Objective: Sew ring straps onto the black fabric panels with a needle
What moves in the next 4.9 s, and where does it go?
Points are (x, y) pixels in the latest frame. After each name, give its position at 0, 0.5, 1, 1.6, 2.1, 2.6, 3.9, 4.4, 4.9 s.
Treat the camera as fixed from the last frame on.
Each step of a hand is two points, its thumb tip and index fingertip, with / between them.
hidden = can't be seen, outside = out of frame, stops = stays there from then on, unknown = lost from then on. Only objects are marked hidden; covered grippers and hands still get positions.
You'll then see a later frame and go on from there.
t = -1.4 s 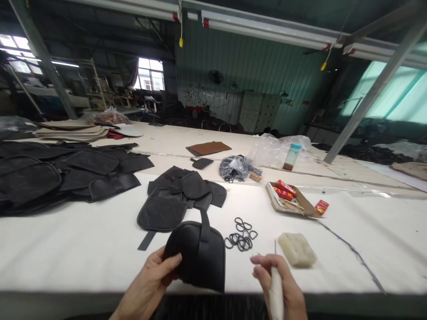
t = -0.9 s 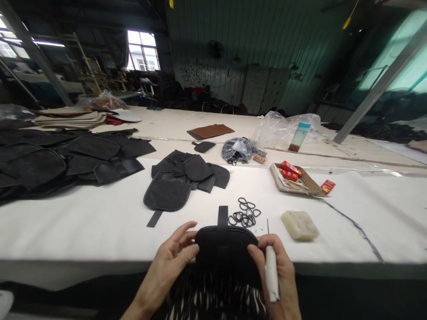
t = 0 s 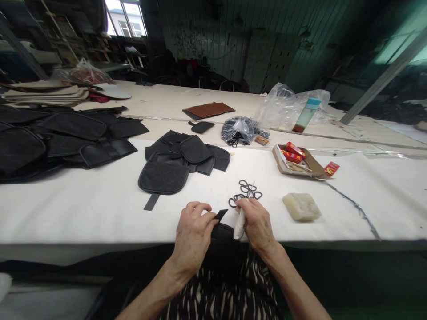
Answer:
black fabric panel with strap: (222, 246) (214, 251) (218, 249) (215, 249) (214, 247) (210, 248) (207, 251) (212, 249) (217, 240)
white-handled needle awl: (240, 223) (231, 221) (236, 224) (232, 227) (236, 225) (224, 233) (221, 246) (233, 226) (244, 220)
black D-ring: (233, 203) (230, 201) (223, 205) (218, 206) (220, 207) (216, 210) (214, 217) (214, 215) (218, 211)
left hand: (214, 217)/(219, 222) (214, 217)/(216, 226) (215, 216)/(216, 228) (214, 216)/(218, 225) (214, 217)/(220, 221) (213, 216)/(221, 221) (212, 223)/(218, 206) (213, 220)/(219, 215) (209, 219)/(204, 220)
right hand: (244, 209)/(236, 211) (238, 205)/(232, 213) (232, 209)/(228, 208) (229, 211)/(223, 212) (231, 212)/(226, 210) (228, 215)/(218, 216) (225, 224)/(216, 228) (218, 215)/(226, 213) (223, 208)/(232, 208)

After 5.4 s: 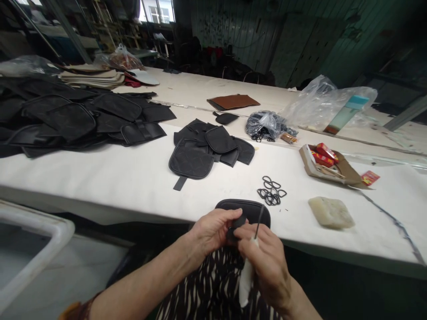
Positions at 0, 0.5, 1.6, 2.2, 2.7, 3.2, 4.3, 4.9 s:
white-handled needle awl: (248, 271) (258, 257) (254, 244) (255, 242) (258, 241) (259, 240) (260, 250) (329, 288)
left hand: (243, 210)/(242, 219) (247, 216)/(247, 226) (241, 219)/(245, 233) (243, 221)/(246, 237) (241, 220)/(243, 234) (247, 224)/(245, 239) (246, 222)/(246, 233) (246, 222)/(245, 229)
right hand: (247, 241)/(238, 254) (253, 233)/(249, 232) (249, 224)/(250, 226) (249, 224)/(251, 229) (249, 224)/(250, 225) (248, 226)/(252, 228) (252, 231)/(253, 233) (296, 256)/(294, 252)

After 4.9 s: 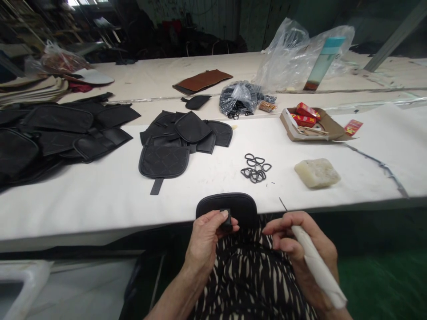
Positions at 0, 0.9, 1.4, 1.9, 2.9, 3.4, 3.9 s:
black fabric panel with strap: (227, 207) (227, 192) hidden hidden (230, 197) stops
white-handled needle awl: (314, 260) (417, 208) (364, 174) (358, 173) (296, 210) (286, 207) (295, 206)
left hand: (230, 210)/(230, 217) (228, 202)/(230, 202) unknown
right hand: (278, 235)/(278, 230) (367, 177)/(362, 193) (340, 160)/(344, 175) (335, 162)/(341, 176) (273, 194)/(271, 208) (262, 194)/(261, 208) (267, 193)/(268, 207)

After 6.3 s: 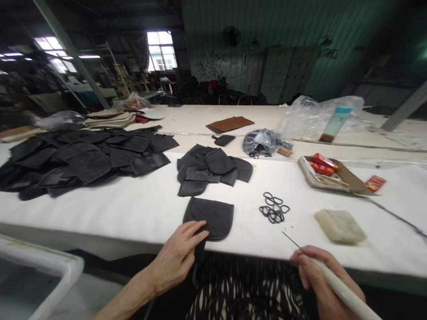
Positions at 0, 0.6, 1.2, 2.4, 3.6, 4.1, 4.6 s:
black fabric panel with strap: (209, 218) (217, 214) (250, 252) (248, 264) (249, 260) (246, 245) (241, 240)
white-handled needle awl: hidden (291, 233) (282, 227) (283, 228) (273, 239) (277, 245) (250, 302)
black D-ring: hidden hidden (282, 207) (259, 225) (251, 228) (250, 224) hidden
left hand: (184, 249)/(210, 233) (203, 236)/(214, 233) (246, 224)/(251, 232) (253, 231)/(261, 237) (250, 230)/(253, 224) (240, 229)/(244, 249) (245, 241)/(249, 251)

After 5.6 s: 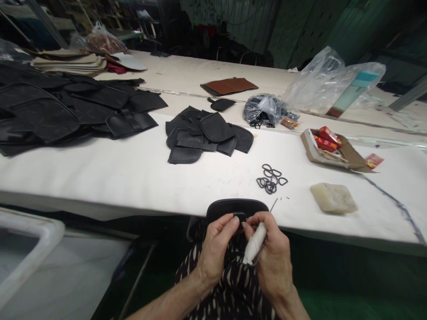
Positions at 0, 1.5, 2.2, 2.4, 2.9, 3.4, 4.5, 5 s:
black fabric panel with strap: (238, 211) (238, 212) (238, 211) (238, 211) (238, 213) (240, 209) (245, 200) (241, 197)
white-handled needle awl: (256, 242) (250, 244) (254, 249) (258, 251) (256, 254) (256, 253) (426, 260) (395, 213)
left hand: (238, 219)/(243, 229) (240, 217)/(240, 233) (241, 215)/(243, 224) (241, 215)/(246, 223) (241, 218)/(243, 224) (241, 215)/(246, 220) (244, 208)/(246, 209) (238, 208)/(242, 206)
right hand: (247, 224)/(249, 229) (245, 225)/(246, 234) (248, 228)/(244, 227) (247, 226)/(249, 231) (250, 231)/(246, 227) (249, 228)/(244, 226) (380, 225)/(359, 219) (373, 195)/(368, 207)

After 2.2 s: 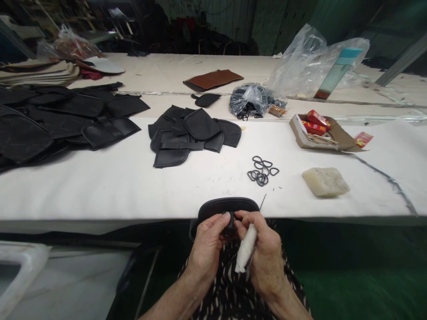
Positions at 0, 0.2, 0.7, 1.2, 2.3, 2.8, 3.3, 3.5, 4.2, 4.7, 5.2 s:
black fabric panel with strap: (228, 209) (228, 209) (228, 211) (230, 207) (235, 197) (232, 194) (237, 197) (240, 200) stops
white-handled needle awl: (247, 246) (250, 248) (249, 252) (248, 250) (414, 238) (383, 191) (382, 191) (392, 194) (311, 223) (300, 217) (295, 213)
left hand: (231, 214)/(235, 222) (231, 214)/(237, 220) (231, 216)/(234, 222) (230, 213)/(236, 218) (235, 205)/(237, 206) (231, 206)/(234, 203) (239, 204)/(242, 205) (241, 204)/(246, 210) (242, 208)/(250, 214) stops
right hand: (239, 225)/(236, 224) (239, 224)/(240, 228) (242, 229)/(238, 224) (240, 226)/(235, 224) (367, 207)/(348, 202) (360, 175)/(358, 188) (355, 178)/(353, 191) (352, 181)/(350, 190) (291, 207)/(285, 217) (280, 203)/(276, 214) (274, 201)/(272, 214)

